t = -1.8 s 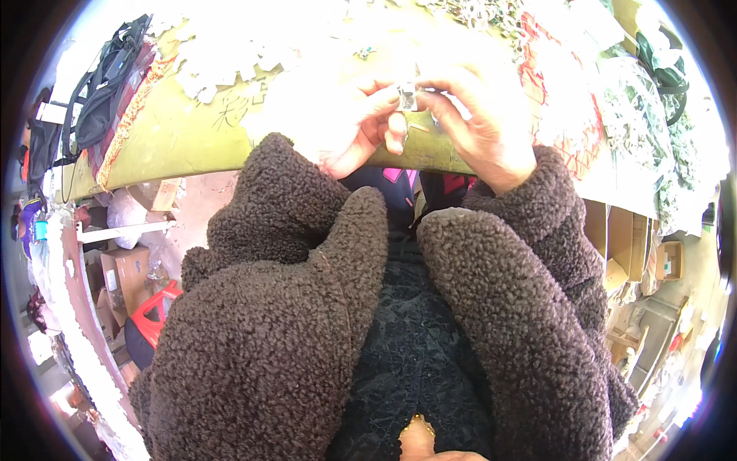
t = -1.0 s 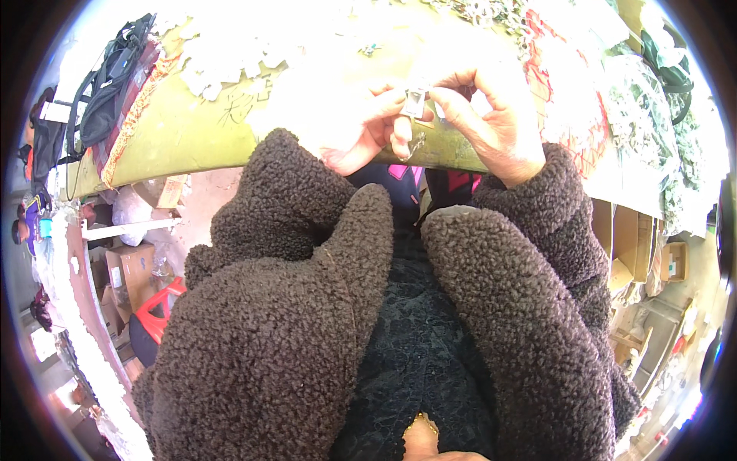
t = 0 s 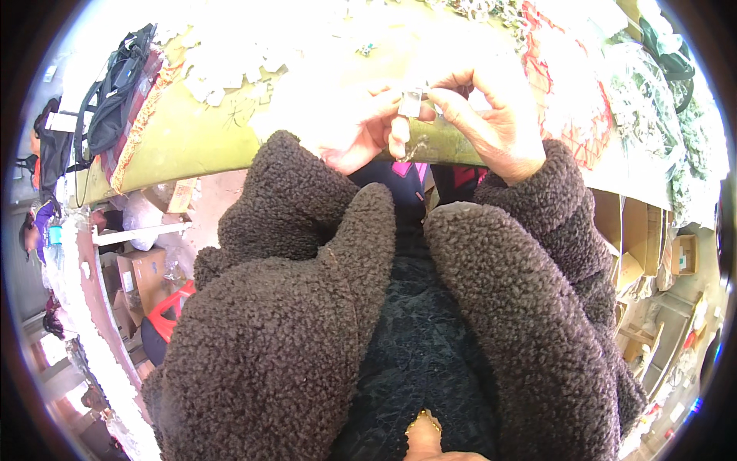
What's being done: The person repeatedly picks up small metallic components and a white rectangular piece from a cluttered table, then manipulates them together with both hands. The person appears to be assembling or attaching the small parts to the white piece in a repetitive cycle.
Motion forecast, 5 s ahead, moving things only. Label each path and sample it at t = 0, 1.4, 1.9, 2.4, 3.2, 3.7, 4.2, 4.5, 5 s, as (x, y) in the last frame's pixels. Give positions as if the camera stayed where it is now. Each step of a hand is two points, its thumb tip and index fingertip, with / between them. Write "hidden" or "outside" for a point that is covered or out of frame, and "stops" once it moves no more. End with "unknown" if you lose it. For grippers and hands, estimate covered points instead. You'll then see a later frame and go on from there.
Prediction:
left hand: (403, 84)/(426, 101) (404, 88)/(426, 82) (405, 89)/(425, 87) (399, 82)/(414, 84) (407, 89)/(420, 86) (398, 86)/(416, 92) (391, 93)/(402, 80) (395, 95)/(406, 80) (398, 88)/(414, 83)
right hand: (439, 98)/(440, 91) (438, 102)/(433, 87) (437, 97)/(440, 93) (501, 82)/(497, 69) (476, 84)/(475, 75) (419, 107)/(409, 90) (470, 78)/(468, 63) (471, 81)/(468, 74) (449, 86)/(450, 77)

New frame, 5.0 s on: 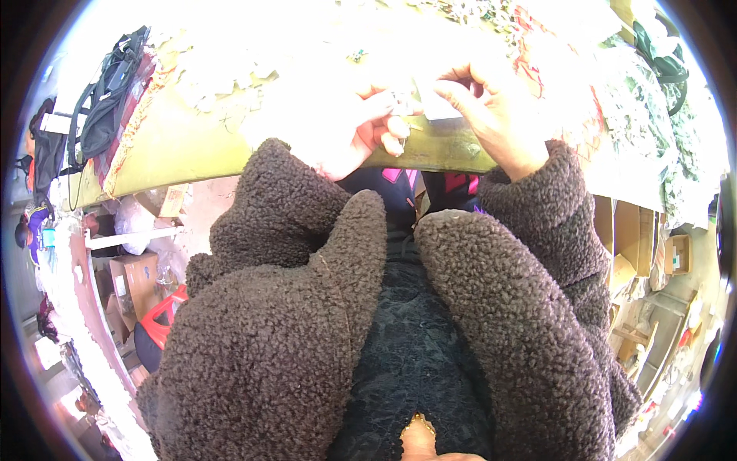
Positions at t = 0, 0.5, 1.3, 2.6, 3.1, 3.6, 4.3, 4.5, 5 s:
small metal clasp: (402, 104) (394, 110) (407, 106) (382, 111) (431, 159) (418, 160) (432, 174) (441, 169) (450, 175)
left hand: (389, 94)/(404, 89) (383, 93)/(400, 95) (392, 96)/(402, 91) (360, 88)/(386, 86) (417, 147)/(435, 151) (405, 140)/(426, 145) (417, 159)/(434, 150) (431, 156)/(447, 153) (449, 167)/(459, 162)
right hand: (439, 92)/(441, 83) (409, 104)/(408, 92) (476, 79)/(479, 71) (392, 124)/(385, 113) (441, 142)/(429, 128) (437, 177)/(426, 153) (448, 192)/(448, 167) (507, 166)/(511, 148) (560, 128)/(566, 125)

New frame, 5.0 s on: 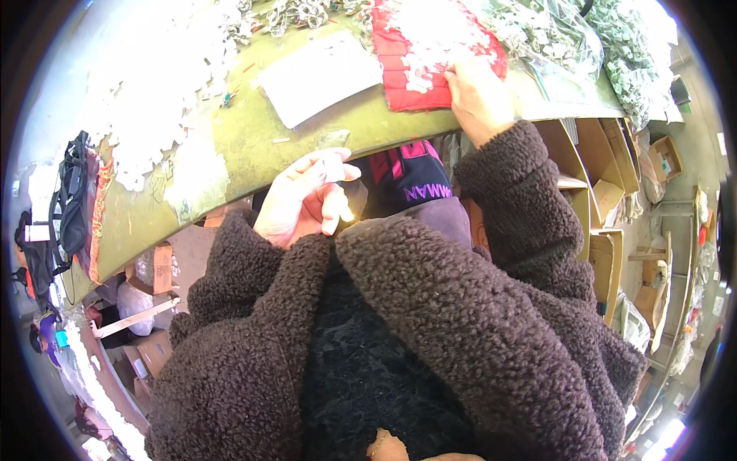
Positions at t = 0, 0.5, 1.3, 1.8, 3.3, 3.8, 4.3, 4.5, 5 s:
small metal clasp: hidden hidden hidden hidden (305, 132) (318, 138) (303, 158) (306, 165) (314, 174)
left hand: (321, 164)/(342, 154) (313, 161)/(346, 161) (312, 162)/(334, 168) (320, 163)/(334, 168) (306, 141)/(306, 113) (322, 161)/(333, 154) (290, 169)/(290, 151) (301, 172)/(300, 157) (312, 180)/(309, 163)
right hand: (445, 75)/(452, 70) (339, 161)/(342, 148) (338, 173)/(336, 163) (341, 175)/(331, 163) (315, 127)/(317, 118) (321, 153)/(314, 129) (310, 162)/(306, 168) (310, 172)/(309, 167) (316, 183)/(295, 168)

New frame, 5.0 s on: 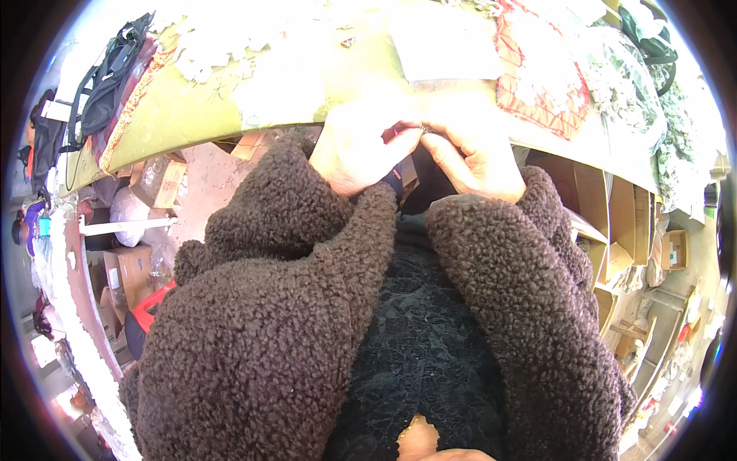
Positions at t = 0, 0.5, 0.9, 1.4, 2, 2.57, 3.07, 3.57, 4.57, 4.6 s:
small metal clasp: (424, 129) (420, 128) (408, 136) (410, 129) (409, 96) (418, 111) (403, 108) (406, 116) (418, 117) (419, 118)
left hand: (415, 135)/(418, 119) (415, 138)/(416, 128) (405, 126)/(407, 128) (264, 37)/(258, 25) (395, 104)/(407, 96) (410, 119)/(415, 105) (401, 116)/(404, 106) (395, 94)/(406, 125) (411, 118)/(426, 104) (413, 120)/(428, 105)
right hand: (428, 137)/(413, 116) (426, 138)/(417, 107) (429, 149)/(414, 129) (423, 137)/(416, 130) (425, 96)/(415, 103) (431, 111)/(422, 113) (417, 129)/(411, 115) (410, 122)/(413, 118) (416, 115)/(420, 89) (416, 117)/(417, 91)

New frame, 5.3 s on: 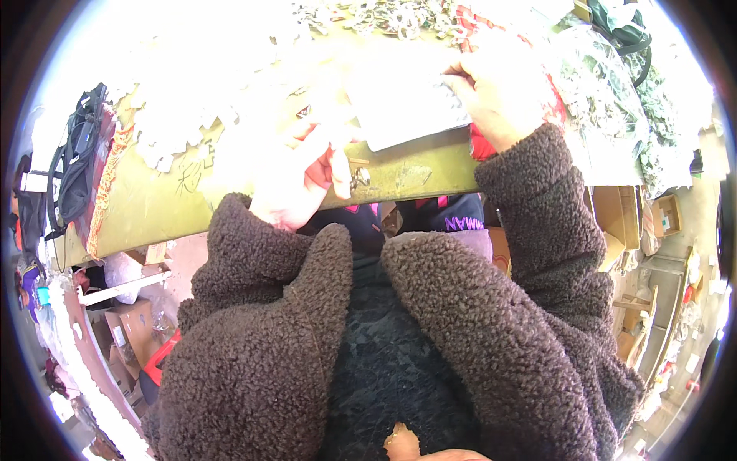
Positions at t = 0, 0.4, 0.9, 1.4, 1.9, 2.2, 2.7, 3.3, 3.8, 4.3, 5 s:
small metal clasp: (337, 134) (342, 136) (347, 136) (342, 142) (341, 142) (338, 136) (345, 135) (339, 147) (335, 135) (388, 221) (406, 197)
left hand: (322, 132)/(344, 126) (328, 132)/(350, 117) (332, 136)/(350, 118) (333, 135)/(350, 123) (328, 133)/(345, 124) (324, 135)/(342, 121) (328, 134)/(340, 121) (327, 138)/(343, 129) (319, 130)/(337, 119) (377, 208)/(391, 208) (404, 204)/(408, 184)
right hand: (456, 82)/(457, 73) (447, 68)/(443, 63) (442, 76)/(445, 72) (352, 146)/(339, 128) (343, 141)/(337, 132) (399, 108)/(392, 88) (431, 86)/(433, 80) (346, 144)/(341, 134) (360, 148)/(342, 112) (394, 210)/(387, 195) (425, 196)/(401, 188)

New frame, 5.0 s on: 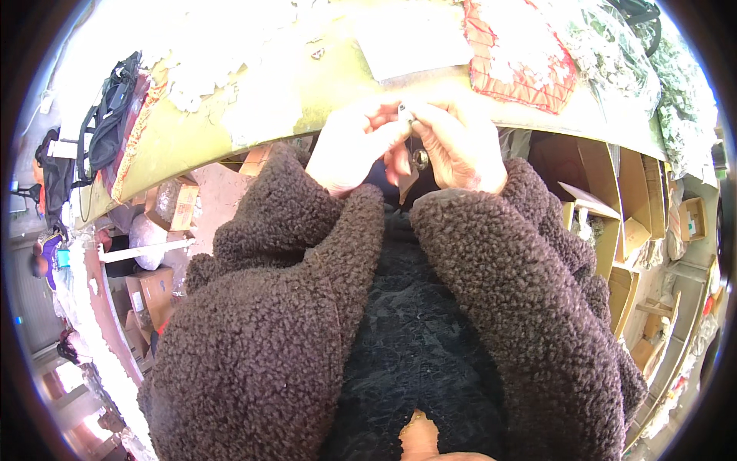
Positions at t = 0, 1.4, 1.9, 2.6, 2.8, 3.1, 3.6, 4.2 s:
small metal clasp: (405, 116) (414, 123) (410, 138) (418, 143) (422, 150) (415, 137) (418, 129) hidden
left hand: (404, 122)/(411, 112) (400, 109)/(426, 112) (400, 121)/(419, 137) (409, 121)/(423, 144) (416, 127)/(424, 147) (407, 118)/(425, 135) (412, 115)/(417, 124) (368, 89)/(370, 87)
right hand: (421, 110)/(399, 105) (458, 102)/(444, 87) (425, 130)/(415, 119) (440, 141)/(434, 128) (440, 139)/(436, 132) (439, 131)/(438, 117) (425, 143)/(419, 120) outside

